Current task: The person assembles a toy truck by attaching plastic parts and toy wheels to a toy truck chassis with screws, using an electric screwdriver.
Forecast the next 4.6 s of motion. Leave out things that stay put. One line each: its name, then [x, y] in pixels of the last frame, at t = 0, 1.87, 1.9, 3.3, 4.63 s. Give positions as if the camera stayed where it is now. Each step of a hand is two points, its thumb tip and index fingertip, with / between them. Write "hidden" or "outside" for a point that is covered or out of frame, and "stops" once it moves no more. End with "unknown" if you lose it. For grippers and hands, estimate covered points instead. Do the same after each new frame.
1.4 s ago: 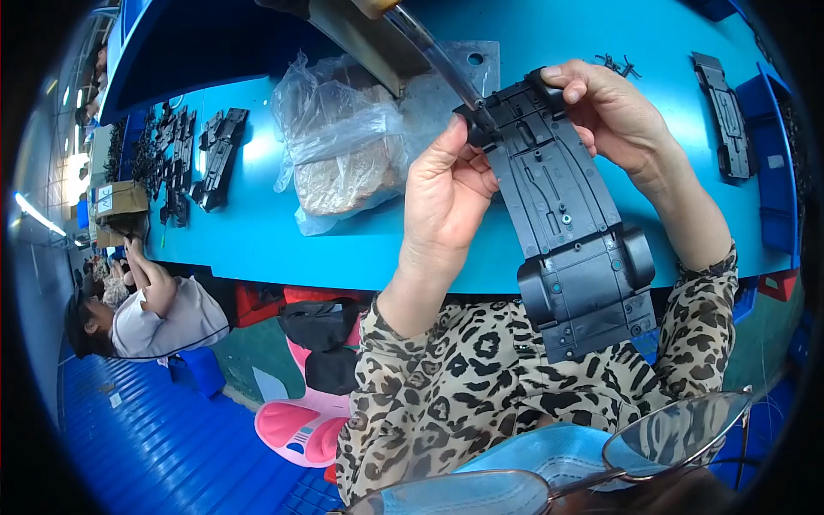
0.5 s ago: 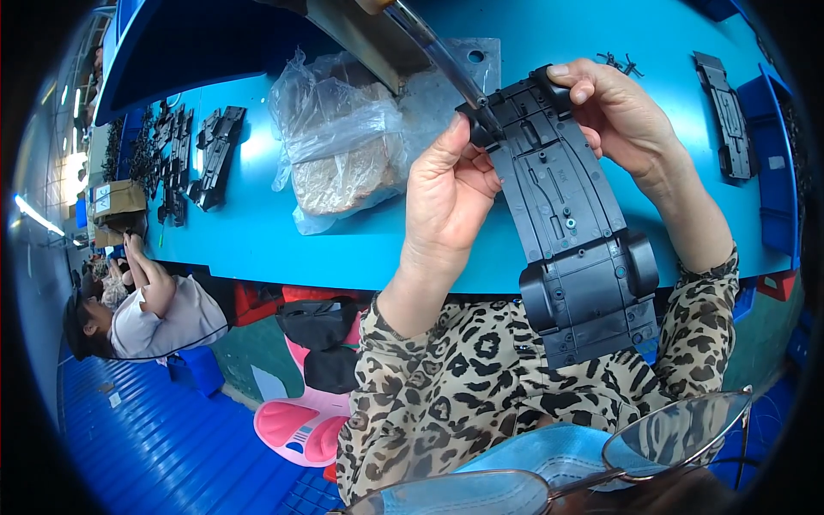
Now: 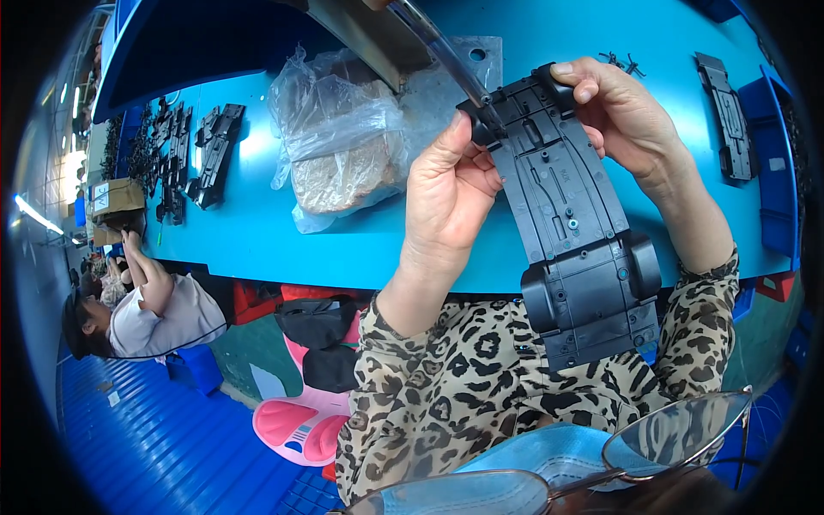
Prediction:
black toy truck chassis: [568, 216] [547, 211] [546, 212] [222, 156] [222, 156]
black toy truck chassis: [727, 118] [727, 118] [727, 118] [727, 118] [505, 237]
left hand: [452, 127]/[473, 112] [456, 154]/[475, 148] [456, 157]/[474, 151] [231, 211]/[238, 197] [514, 202]/[568, 201]
right hand: [569, 66]/[551, 75] [538, 97]/[542, 119] [537, 99]/[543, 121] [605, 460]/[582, 478] [589, 242]/[569, 193]

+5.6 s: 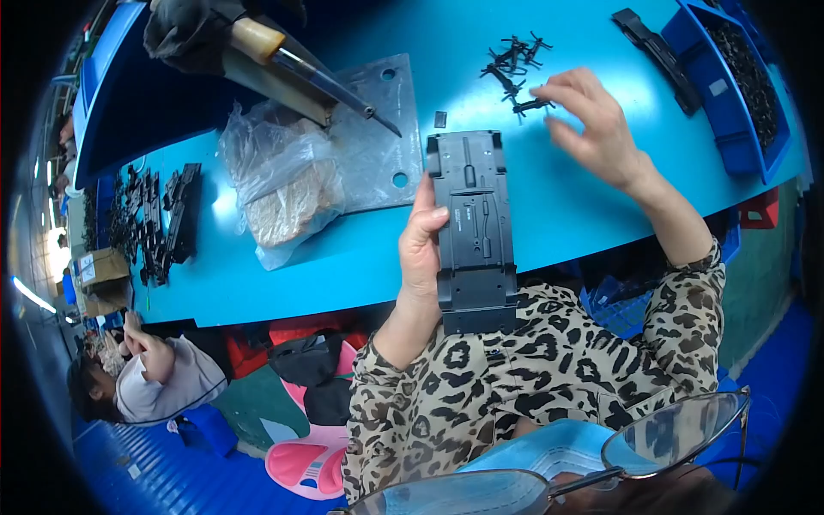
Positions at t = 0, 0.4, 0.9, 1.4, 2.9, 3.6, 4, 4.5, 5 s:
black toy truck chassis: [474, 228] [488, 226] [494, 229] [502, 231] [514, 236] [511, 241] [509, 243] [507, 248] [503, 239]
small black plastic axle part: [532, 106] [538, 119] [522, 135] [500, 157] [500, 166] [500, 162] [503, 162] [492, 166] [483, 170]
left hand: [442, 205]/[447, 160] [456, 190]/[449, 154] [478, 195]/[463, 151] [485, 194]/[471, 149] [505, 202]/[478, 149] [494, 197]/[481, 151] [495, 197]/[482, 152] [479, 189]/[485, 173] [468, 189]/[467, 173]
right hand: [557, 134]/[538, 107] [562, 118]/[556, 106] [509, 160]/[502, 137] [501, 173]/[493, 153] [511, 163]/[507, 157] [504, 179]/[500, 153] [503, 179]/[500, 156] [502, 191]/[490, 171] [516, 171]/[505, 155]

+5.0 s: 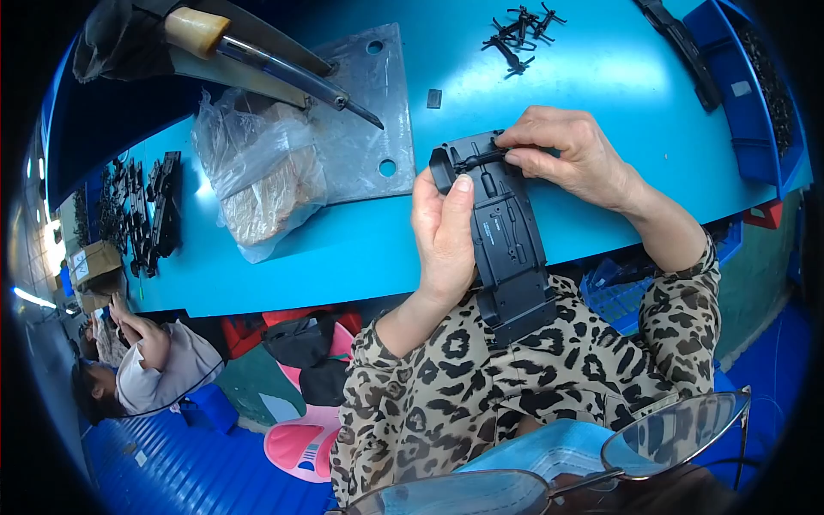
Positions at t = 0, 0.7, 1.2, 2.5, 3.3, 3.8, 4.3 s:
black toy truck chassis: [501, 233] [500, 234] [497, 233] [470, 216] [455, 239] stops
left hand: [463, 181]/[461, 161] [464, 179]/[464, 161] [461, 181]/[460, 161] [376, 182]/[401, 174] [340, 189]/[360, 172] stops
right hand: [517, 161]/[505, 142] [520, 170]/[509, 144] [515, 173]/[498, 155] [454, 113]/[452, 138] [434, 122]/[437, 144] [435, 120]/[442, 142] [432, 121]/[444, 140]

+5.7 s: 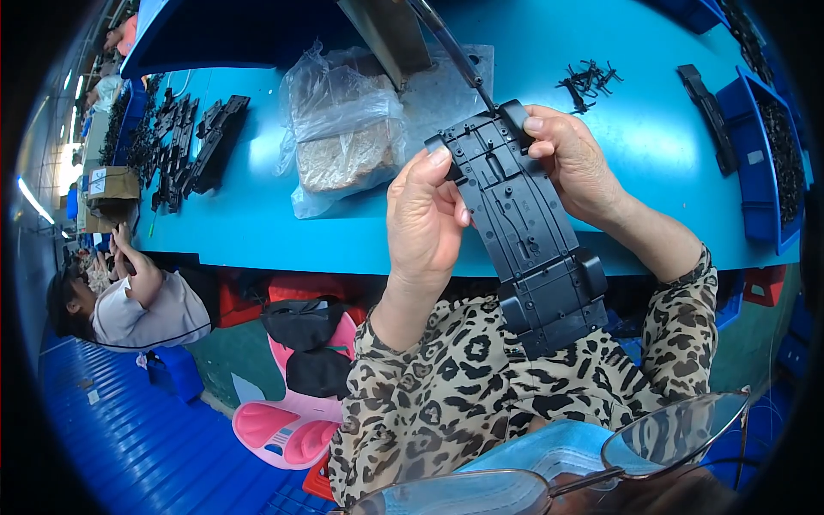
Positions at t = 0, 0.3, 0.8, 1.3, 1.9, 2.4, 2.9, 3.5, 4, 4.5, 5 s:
black toy truck chassis: [521, 224] [519, 224] [519, 223] [511, 217] [500, 200] [491, 192] stops
left hand: [434, 151]/[451, 151] [432, 150]/[449, 151] [432, 149]/[450, 150] [433, 147]/[453, 141] [428, 119]/[447, 127] [422, 106]/[439, 109] stops
right hand: [530, 121]/[529, 134] [529, 121]/[521, 135] [531, 119]/[510, 131] [524, 119]/[503, 126] [519, 104]/[522, 114] [515, 94]/[516, 103] [515, 92]/[523, 104] [514, 92]/[518, 103] stops

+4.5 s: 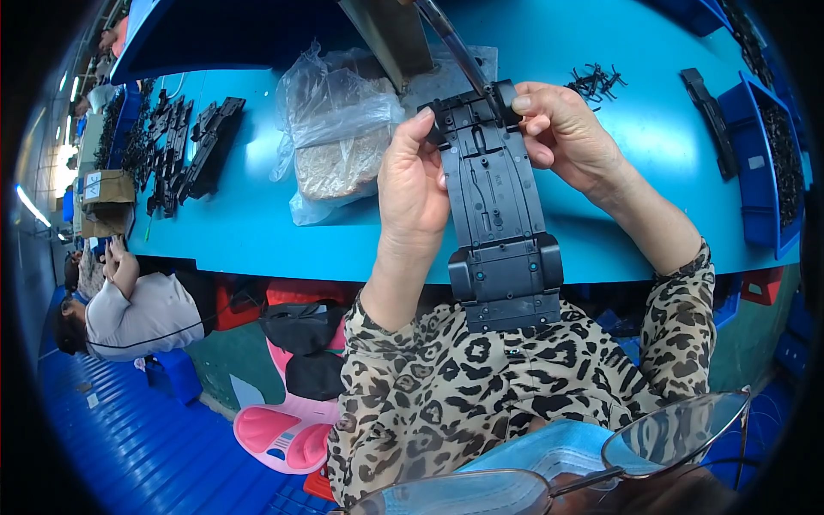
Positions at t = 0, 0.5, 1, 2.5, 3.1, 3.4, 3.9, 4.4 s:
black toy truck chassis: [493, 202] [492, 202] [491, 202] [518, 214] [554, 221] [552, 224] [559, 227] [560, 225]
left hand: [422, 115]/[447, 111] [424, 112]/[444, 115] [421, 117]/[446, 113] [439, 136]/[464, 138] [457, 144]/[497, 151] [458, 139]/[491, 143] [453, 136]/[497, 139] [452, 132]/[496, 136]
right hand: [517, 101]/[518, 110] [518, 100]/[519, 110] [519, 101]/[518, 109] [530, 111]/[526, 128] [557, 106]/[554, 136] [560, 103]/[560, 134] unknown

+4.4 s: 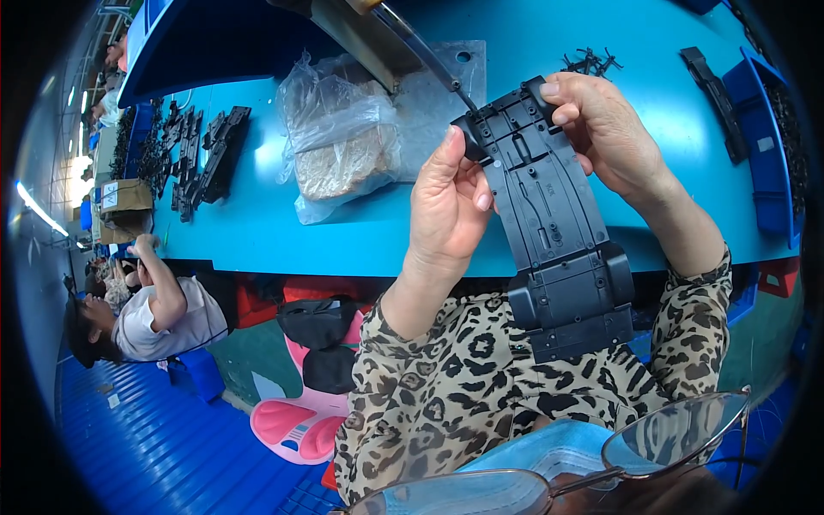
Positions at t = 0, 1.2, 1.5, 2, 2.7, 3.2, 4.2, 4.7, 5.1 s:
black toy truck chassis: [551, 216] [551, 218] [551, 218] [551, 219] [549, 219] [549, 219] [543, 201] [546, 181] [545, 183]
right hand: [553, 85]/[560, 122] [553, 83]/[561, 118] [552, 84]/[559, 119] [552, 84]/[562, 117] [555, 85]/[562, 117] [554, 87]/[561, 117] [541, 77]/[534, 96] [538, 56]/[521, 68] [541, 57]/[524, 67]

